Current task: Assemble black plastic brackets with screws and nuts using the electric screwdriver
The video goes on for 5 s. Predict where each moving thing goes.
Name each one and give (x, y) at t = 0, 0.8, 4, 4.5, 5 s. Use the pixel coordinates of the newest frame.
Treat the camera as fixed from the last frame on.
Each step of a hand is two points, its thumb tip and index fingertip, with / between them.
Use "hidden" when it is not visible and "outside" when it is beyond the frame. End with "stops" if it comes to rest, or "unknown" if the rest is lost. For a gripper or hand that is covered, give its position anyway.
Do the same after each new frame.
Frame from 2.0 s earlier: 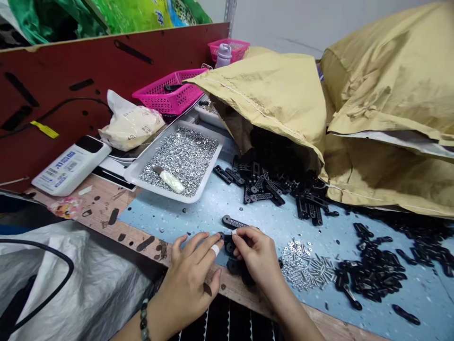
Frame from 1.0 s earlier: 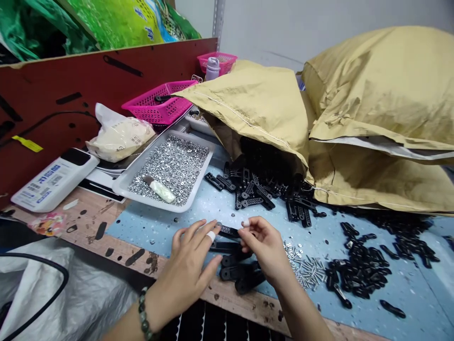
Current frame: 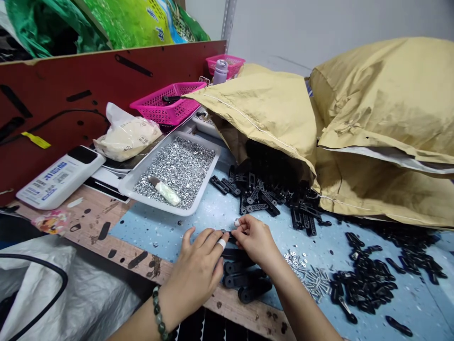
black plastic bracket: (230, 237) (251, 242) hidden hidden hidden
left hand: (217, 256)/(235, 236) (240, 276)/(249, 238) outside unknown
right hand: (234, 230)/(236, 227) (251, 284)/(252, 258) (228, 234)/(233, 208) (269, 236)/(260, 218) (255, 245)/(254, 235)

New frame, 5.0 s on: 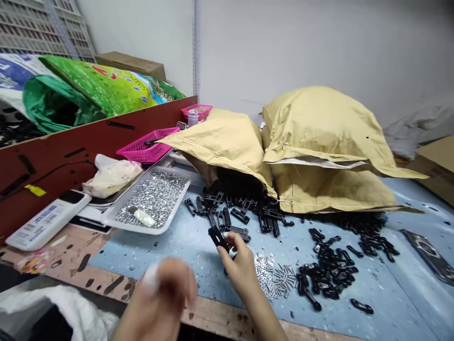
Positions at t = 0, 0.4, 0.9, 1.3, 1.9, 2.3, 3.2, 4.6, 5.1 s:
black plastic bracket: (219, 241) (236, 272) (260, 268) (265, 269) (259, 270) (232, 253) (230, 264) (234, 263) (234, 263)
small black plastic link: hidden (307, 277) (296, 284) (276, 269) (270, 270) (242, 249) (238, 267) (245, 268) (245, 268)
small black plastic link: hidden hidden hidden hidden hidden hidden hidden (302, 270) (257, 236)
right hand: (218, 249)/(217, 240) (300, 262)/(297, 260) (293, 281)/(287, 273) (271, 270)/(266, 267) (269, 268)/(262, 264) (247, 269)/(250, 246) (243, 267)/(236, 263) (300, 258)/(296, 252) (255, 237)/(254, 233)

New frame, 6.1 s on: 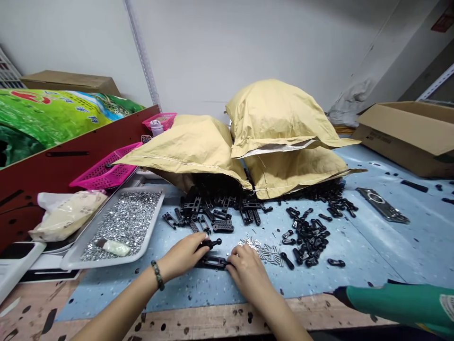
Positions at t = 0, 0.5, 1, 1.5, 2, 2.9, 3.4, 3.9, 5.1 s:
black plastic bracket: (211, 262) (204, 265) (206, 277) (211, 280) stops
black plastic bracket: (206, 244) (192, 256) (193, 267) (189, 246) (219, 256) (216, 264) (214, 270) stops
black plastic bracket: hidden hidden hidden hidden hidden hidden (231, 243) (233, 244) (220, 256)
small black plastic link: (225, 264) (225, 271) (225, 278) (225, 285) stops
small black plastic link: (216, 242) (206, 254) (207, 266) (203, 241) (228, 258) (227, 268) (227, 276) stops
small black plastic link: hidden hidden hidden hidden hidden hidden hidden (246, 242) (230, 259)
left hand: (208, 246)/(211, 244) (192, 261)/(199, 255) (192, 273)/(198, 266) (194, 253)/(199, 247) (225, 253)/(232, 254) (218, 258)/(225, 262) (231, 245)/(233, 244) (243, 248)/(243, 245) (224, 251)/(231, 253)
right hand: (230, 265)/(228, 264) (226, 272)/(218, 275) (232, 283)/(221, 286) (238, 249)/(232, 245) (237, 261)/(229, 259) (235, 251)/(232, 251) (272, 252)/(265, 241) (248, 246)/(245, 241) (238, 262)/(230, 260)

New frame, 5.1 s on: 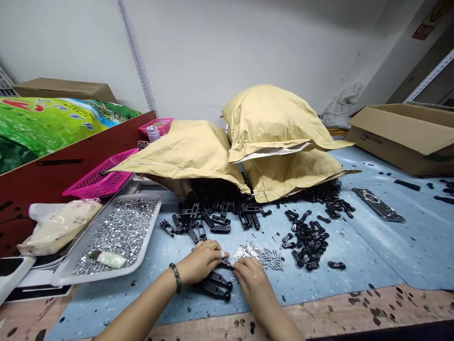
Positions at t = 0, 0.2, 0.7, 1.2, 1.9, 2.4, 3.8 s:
black plastic bracket: hidden hidden (217, 234) (226, 231) (222, 235) (208, 231) (221, 254)
small black plastic link: hidden hidden hidden hidden (234, 231) (217, 230) (231, 254)
left hand: (224, 259)/(231, 261) (220, 260)/(225, 263) (223, 224)/(223, 227) (233, 234)/(229, 237) (231, 239)/(228, 237) (213, 231)/(214, 233) (223, 248)/(229, 249)
right hand: (239, 270)/(230, 269) (233, 251)/(228, 245) (250, 241)/(246, 235) (281, 227)/(285, 226) (231, 235)/(228, 230) (235, 254)/(232, 253) (237, 256)/(231, 253)

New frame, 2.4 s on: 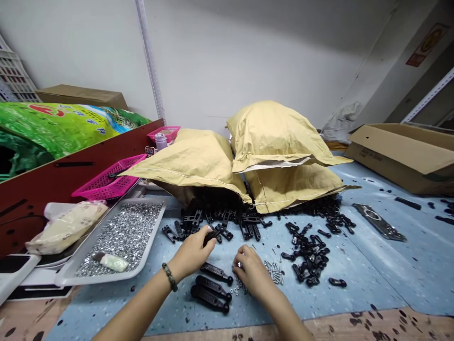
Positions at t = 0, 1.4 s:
black plastic bracket: (210, 238) (221, 262)
small black plastic link: (219, 238) (231, 263)
left hand: (215, 238)/(216, 240) (223, 257)/(229, 258)

